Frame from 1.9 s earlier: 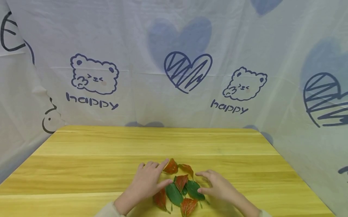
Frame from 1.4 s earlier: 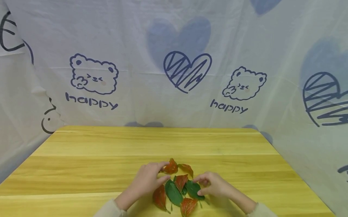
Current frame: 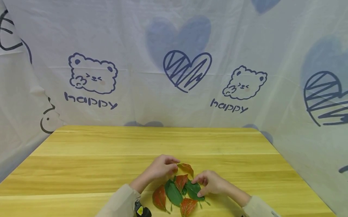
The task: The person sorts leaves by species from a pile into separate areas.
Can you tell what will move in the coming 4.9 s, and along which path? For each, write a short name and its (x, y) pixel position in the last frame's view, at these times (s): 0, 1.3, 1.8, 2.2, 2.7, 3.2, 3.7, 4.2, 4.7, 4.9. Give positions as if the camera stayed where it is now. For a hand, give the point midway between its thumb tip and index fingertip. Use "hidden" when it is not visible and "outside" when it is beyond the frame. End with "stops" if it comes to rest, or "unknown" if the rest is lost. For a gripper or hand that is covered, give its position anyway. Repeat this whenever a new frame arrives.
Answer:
red-orange leaf: (187, 169) (188, 168) (187, 160) (184, 156) (180, 153) (167, 152) (154, 153) (148, 158) (145, 161) (145, 161)
left hand: (177, 161) (184, 159) (183, 154) (179, 152) (175, 150) (163, 149) (151, 148) (146, 151) stops

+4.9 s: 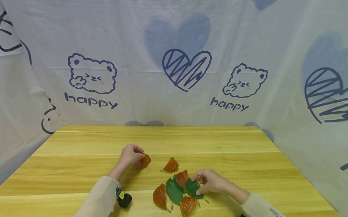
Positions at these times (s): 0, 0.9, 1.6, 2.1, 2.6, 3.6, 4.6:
left hand: (145, 152) (145, 147) (158, 155) (167, 168) (173, 180) (170, 187) (171, 188)

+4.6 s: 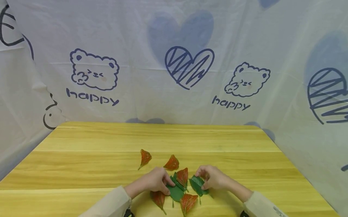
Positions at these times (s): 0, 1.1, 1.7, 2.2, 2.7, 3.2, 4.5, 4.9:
green leaf: (198, 184) (202, 168) (204, 159) (207, 157) stops
right hand: (196, 180) (200, 163) (203, 156) (206, 155) (207, 155) (209, 156) (197, 176) (196, 178)

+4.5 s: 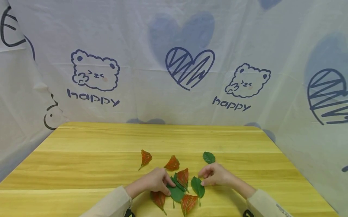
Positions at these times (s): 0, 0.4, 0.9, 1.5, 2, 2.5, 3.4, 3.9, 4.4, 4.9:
red-orange leaf: (183, 177) (183, 177) (183, 177) (183, 177) (184, 177) (184, 177) (184, 178) (183, 183) (183, 184) (181, 176)
left hand: (172, 186) (172, 186) (172, 186) (174, 181) (183, 168) (184, 170) (184, 176) (183, 177) (179, 178) (178, 172)

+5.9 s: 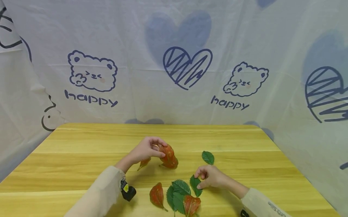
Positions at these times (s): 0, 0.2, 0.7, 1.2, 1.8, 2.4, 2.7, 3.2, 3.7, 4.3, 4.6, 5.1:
red-orange leaf: (167, 154) (163, 149) (157, 150) (153, 154) (153, 157) stops
left hand: (166, 149) (163, 145) (157, 144) (154, 148) (154, 150) (155, 149) (152, 149) (154, 149) (160, 155) (165, 165) (165, 172) (166, 182)

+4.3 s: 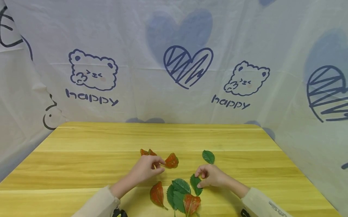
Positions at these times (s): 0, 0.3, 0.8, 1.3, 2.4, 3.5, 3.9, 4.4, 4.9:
left hand: (165, 164) (165, 171) (166, 181) (164, 186) stops
right hand: (194, 178) (194, 178) (194, 178) (194, 178) (194, 177) (182, 179) (180, 182) stops

